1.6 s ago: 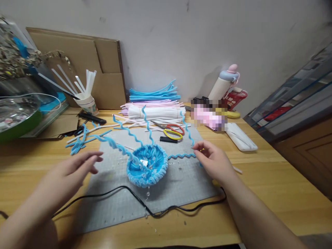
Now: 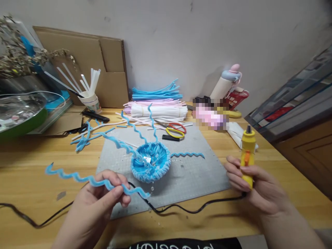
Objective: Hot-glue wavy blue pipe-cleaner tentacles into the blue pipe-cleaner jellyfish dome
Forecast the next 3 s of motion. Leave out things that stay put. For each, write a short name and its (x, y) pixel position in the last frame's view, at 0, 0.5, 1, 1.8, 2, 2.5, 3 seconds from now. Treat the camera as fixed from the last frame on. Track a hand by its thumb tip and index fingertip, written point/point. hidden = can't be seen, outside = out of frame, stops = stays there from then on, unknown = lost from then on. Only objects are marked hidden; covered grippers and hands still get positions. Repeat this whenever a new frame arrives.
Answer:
wavy blue pipe-cleaner tentacle: (96, 183) (93, 182) (106, 195) (120, 194) (123, 193) (130, 192) (130, 194)
yellow hot glue gun: (248, 152) (187, 156) (185, 155) (197, 165) (198, 168) (197, 166) (197, 165)
left hand: (128, 185)/(117, 187) (148, 180)/(142, 186) (147, 186)/(149, 187) unknown
right hand: (236, 165)/(238, 168) (167, 178)/(166, 173) (174, 169)/(169, 164) (205, 175)/(186, 177) (205, 177)/(187, 182) (199, 173)/(189, 182) (200, 174)/(193, 183)

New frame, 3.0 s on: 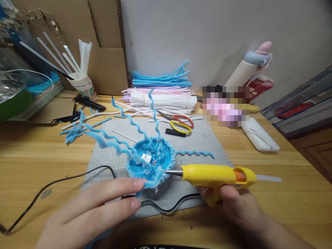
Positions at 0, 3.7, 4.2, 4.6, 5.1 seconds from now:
wavy blue pipe-cleaner tentacle: (118, 214) hidden hidden hidden (109, 229)
yellow hot glue gun: (218, 178) (213, 175) (220, 162) (217, 164) (220, 162)
right hand: (221, 190)/(205, 196) (228, 174)/(201, 185) (217, 165)/(212, 170) (206, 159)/(203, 157) (165, 156)/(165, 149)

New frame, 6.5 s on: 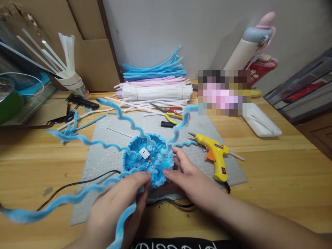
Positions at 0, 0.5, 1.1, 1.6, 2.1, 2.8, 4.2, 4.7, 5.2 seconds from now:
wavy blue pipe-cleaner tentacle: (123, 218) (112, 216) (112, 217) (114, 216) (117, 218) (124, 214) (132, 201) (130, 199) (88, 204)
left hand: (143, 185)/(149, 176) (144, 178)/(147, 175) (145, 179)/(149, 177) (144, 178)/(150, 177) (146, 178)/(151, 176) (144, 180)/(153, 177) (142, 186)/(147, 177) (143, 182)/(150, 174) (144, 175)/(150, 175)
right hand: (161, 169)/(163, 149) (159, 170)/(163, 150) (160, 169)/(164, 149) (160, 168)/(164, 150) (160, 170)/(164, 150) (159, 167)/(162, 149) (161, 173)/(159, 157) (172, 201)/(171, 202) (156, 233)/(144, 219)

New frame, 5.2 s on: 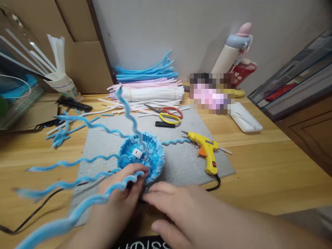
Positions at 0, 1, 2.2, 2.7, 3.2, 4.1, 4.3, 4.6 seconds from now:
wavy blue pipe-cleaner tentacle: (86, 204) (134, 204) (140, 209) (135, 209) (137, 209) stops
yellow hot glue gun: (206, 148) (204, 146) (200, 168) (163, 154) (165, 163) (166, 158) stops
left hand: (141, 173)/(146, 173) (136, 187)/(147, 174) (133, 188)/(150, 176) (139, 186)/(148, 175) (137, 187)/(150, 174) (137, 186)/(151, 175) (137, 185)/(150, 176) (135, 188)/(150, 175)
right hand: (153, 225)/(142, 214) (204, 152)/(209, 158) (202, 188)/(193, 171) (166, 168)/(186, 171) (171, 173)/(179, 177) (168, 168)/(194, 180) (168, 167)/(191, 177) (169, 168)/(197, 181)

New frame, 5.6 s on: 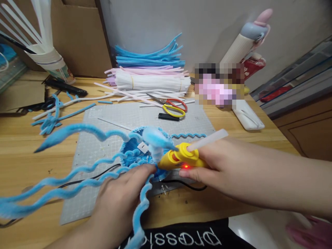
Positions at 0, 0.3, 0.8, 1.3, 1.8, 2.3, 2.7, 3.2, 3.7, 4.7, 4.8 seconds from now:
wavy blue pipe-cleaner tentacle: (142, 207) (142, 208) (142, 208) (142, 207) (141, 206) (141, 204) (141, 203) (138, 202) (139, 203) (137, 201) (137, 201)
yellow hot glue gun: (179, 157) (182, 157) (183, 158) (207, 152) (233, 145) (244, 141) (231, 132) (221, 134) stops
left hand: (144, 182)/(155, 169) (141, 182)/(155, 169) (141, 183)/(153, 168) (139, 182)/(154, 169) (138, 181)/(154, 170) (139, 181)/(153, 169) (138, 181)/(152, 169) (138, 184)/(153, 170) (139, 184)/(153, 170) (137, 183)/(152, 168) (139, 180)/(152, 168)
right hand: (178, 167)/(211, 181) (179, 167)/(198, 176) (182, 167)/(189, 171) unknown

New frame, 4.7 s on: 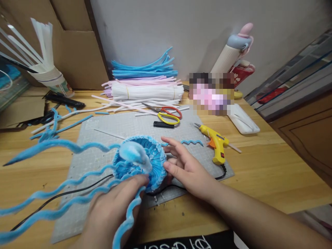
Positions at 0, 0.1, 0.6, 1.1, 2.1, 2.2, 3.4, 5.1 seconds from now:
wavy blue pipe-cleaner tentacle: (130, 216) (130, 216) (130, 218) (133, 221) (136, 221) (137, 221) (138, 221) (134, 218)
right hand: (163, 165)/(162, 140) (162, 164)/(162, 140) (166, 159)/(164, 159) (173, 203)/(185, 206) (167, 182)/(161, 185) (169, 180)/(164, 179) (159, 178)/(158, 178) unknown

